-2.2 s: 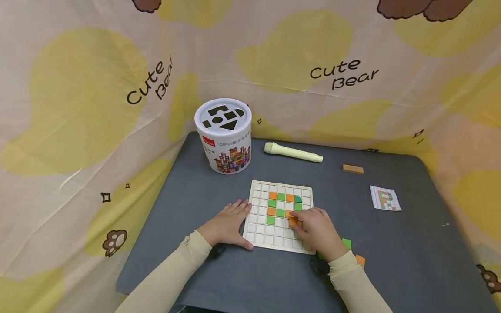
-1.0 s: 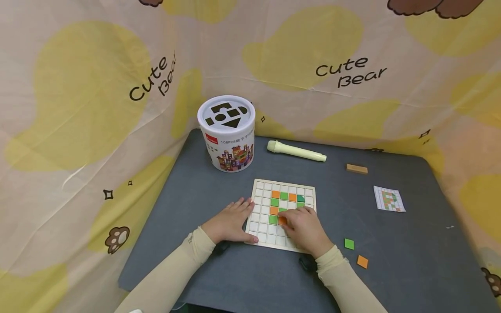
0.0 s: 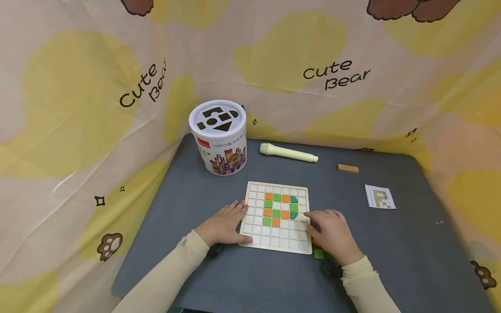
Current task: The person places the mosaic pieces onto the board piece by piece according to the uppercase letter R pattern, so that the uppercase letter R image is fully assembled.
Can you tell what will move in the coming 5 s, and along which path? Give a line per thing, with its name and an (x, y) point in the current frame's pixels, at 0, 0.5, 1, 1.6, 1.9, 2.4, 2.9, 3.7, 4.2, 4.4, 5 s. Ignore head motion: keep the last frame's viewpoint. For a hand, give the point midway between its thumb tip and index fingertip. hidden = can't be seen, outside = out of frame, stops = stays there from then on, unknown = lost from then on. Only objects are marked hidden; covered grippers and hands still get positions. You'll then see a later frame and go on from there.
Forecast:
orange square mosaic tile: (315, 242) (316, 240) (317, 240) (309, 233) (289, 234) (274, 231) (266, 230) stops
right hand: (303, 223) (314, 234) (312, 238) (304, 233) (284, 233) (267, 231) (260, 230) (272, 230) (316, 227) (326, 230) (334, 238)

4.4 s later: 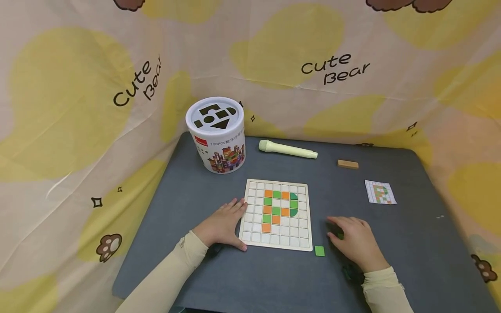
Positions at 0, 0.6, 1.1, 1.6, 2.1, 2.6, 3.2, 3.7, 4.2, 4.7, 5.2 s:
green square mosaic tile: (342, 239) (343, 238) (342, 237) (328, 233) (291, 234) (267, 238) stops
right hand: (326, 227) (334, 235) (337, 236) (323, 233) (287, 237) (264, 240) (261, 240) (260, 240) (275, 234) (315, 228) (313, 247)

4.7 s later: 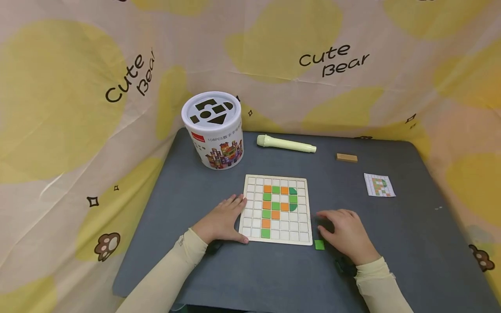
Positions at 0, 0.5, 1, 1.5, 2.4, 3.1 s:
green square mosaic tile: (319, 244) (320, 244) (308, 229) (289, 226) (285, 225) (285, 225)
right hand: (315, 223) (313, 242) (304, 228) (283, 227) (307, 222) (345, 240)

